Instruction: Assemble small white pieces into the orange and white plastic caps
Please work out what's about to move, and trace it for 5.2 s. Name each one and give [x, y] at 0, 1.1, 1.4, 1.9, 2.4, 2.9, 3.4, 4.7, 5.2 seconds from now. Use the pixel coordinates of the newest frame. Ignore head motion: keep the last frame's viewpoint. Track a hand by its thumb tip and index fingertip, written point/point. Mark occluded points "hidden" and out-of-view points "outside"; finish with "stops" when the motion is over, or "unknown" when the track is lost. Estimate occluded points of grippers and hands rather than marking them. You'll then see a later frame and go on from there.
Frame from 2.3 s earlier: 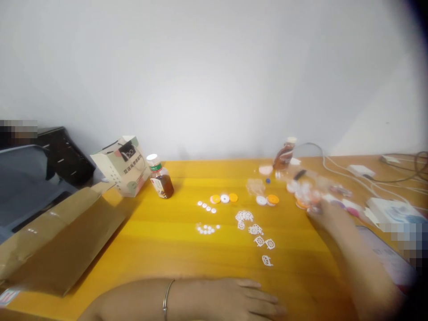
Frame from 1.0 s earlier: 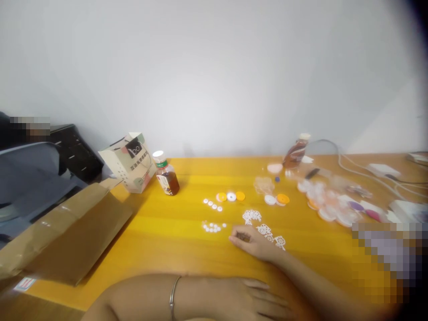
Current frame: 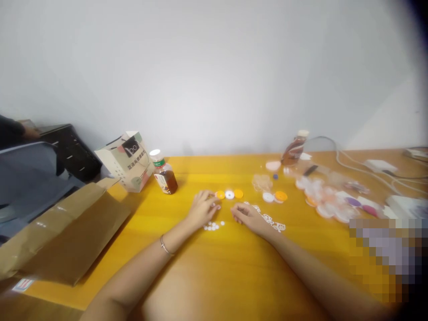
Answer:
orange plastic cap: [220, 194] [220, 194] [220, 194] [221, 194] [239, 238] [233, 227] stops
small white disc: [218, 207] [237, 238] [237, 238] [237, 238] hidden hidden hidden hidden hidden
left hand: [218, 205]/[221, 200] [224, 224]/[228, 226] [222, 216]/[223, 213] [225, 197]/[222, 193] [242, 247]/[241, 234] [227, 219]/[228, 212] [202, 217]/[204, 218] [230, 223]/[231, 224] [229, 222]/[231, 224]
right hand: [231, 208]/[235, 217] [234, 204]/[237, 213] [234, 204]/[237, 213] [235, 204]/[238, 212] [237, 201]/[239, 209] [237, 201]/[238, 209] [234, 204]/[238, 213] [235, 228]/[234, 225] [234, 228]/[234, 224]

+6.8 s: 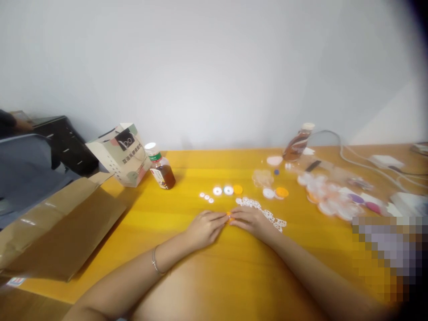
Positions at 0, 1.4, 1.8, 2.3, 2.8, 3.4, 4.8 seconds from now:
orange plastic cap: [229, 218] [228, 216] [229, 210] stops
left hand: [223, 226]/[232, 218] [228, 215]/[228, 216] [225, 208]/[227, 208] [218, 219]/[218, 218] [215, 214]/[219, 215] [223, 214]/[226, 212] [216, 217]/[216, 217]
right hand: [233, 222]/[229, 219] [230, 221]/[227, 220] [229, 214]/[228, 207] [231, 211]/[231, 205] [229, 212]/[230, 205] [229, 216]/[228, 207] [231, 212]/[230, 204]

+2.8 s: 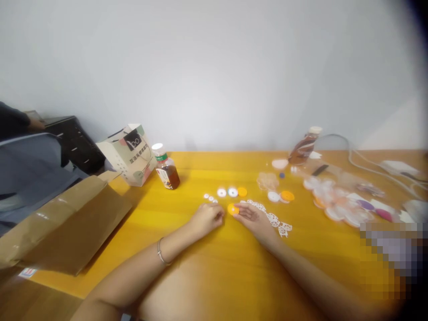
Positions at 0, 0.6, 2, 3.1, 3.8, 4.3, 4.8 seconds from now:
left hand: [220, 216]/[223, 217] [227, 216]/[231, 214] [220, 219]/[220, 218] [222, 211]/[226, 212] [227, 215]/[229, 215] stops

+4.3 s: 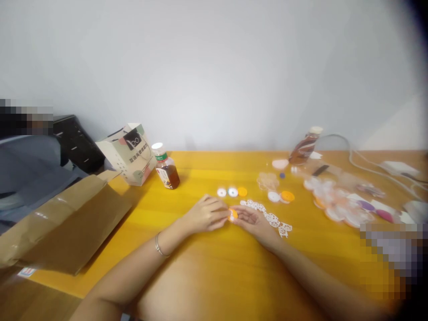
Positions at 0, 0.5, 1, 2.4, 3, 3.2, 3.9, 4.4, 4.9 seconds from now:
white plastic cap: [274, 196] [274, 196] [274, 196] [277, 197] [228, 187] [219, 196] [227, 205] [232, 212] [231, 214]
left hand: [225, 220]/[232, 214] [224, 220]/[232, 214] [224, 220]/[231, 213] [274, 197]/[274, 199] [226, 187]/[228, 179] [216, 197]/[220, 189] [226, 209]/[228, 198] [231, 217]/[238, 208] [230, 217]/[237, 208]

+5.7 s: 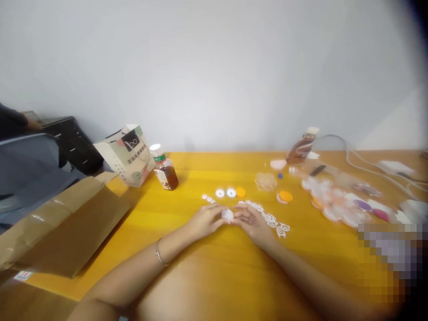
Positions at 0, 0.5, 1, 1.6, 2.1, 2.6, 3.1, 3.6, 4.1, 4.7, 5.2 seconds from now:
white plastic cap: [227, 216] [225, 216] [234, 240] [239, 242] stops
bunch of white cutout pieces: [253, 206] [253, 206] [247, 206] [240, 209] [240, 208] [234, 210] stops
left hand: [229, 221]/[231, 212] [229, 225]/[230, 217] [234, 247]/[237, 238] [242, 246]/[242, 233] [228, 218]/[233, 215] [225, 217]/[226, 217] [224, 216]/[226, 217] [226, 210]/[226, 207] [228, 211]/[230, 208] stops
right hand: [233, 220]/[234, 209] [234, 219]/[234, 210] [245, 208]/[246, 204] [262, 196]/[265, 202] [246, 211]/[250, 212] [236, 211]/[236, 212] [236, 211]/[237, 212] [235, 213]/[236, 213] [233, 215]/[233, 216] stops

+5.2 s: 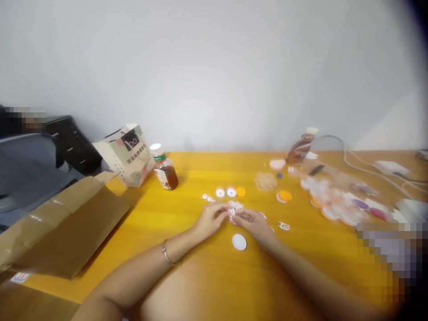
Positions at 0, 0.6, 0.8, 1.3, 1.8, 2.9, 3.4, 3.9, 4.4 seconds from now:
bunch of white cutout pieces: [233, 211] [234, 212] [233, 212] [231, 214] [236, 212] [237, 207] [236, 207] [237, 204] [232, 202]
left hand: [229, 212]/[233, 209] [230, 214]/[236, 210] [229, 213]/[235, 209] [229, 215]/[231, 212] [231, 212]/[235, 206] [231, 214]/[228, 215] [233, 213]/[228, 213] [229, 204]/[227, 204] [228, 201]/[229, 194]
right hand: [233, 216]/[233, 216] [233, 218]/[231, 217] [233, 218]/[231, 217] [231, 220]/[233, 221] [239, 214]/[237, 207] [242, 208]/[240, 204] [240, 209]/[238, 205] [240, 209]/[238, 205] [238, 212]/[236, 204]

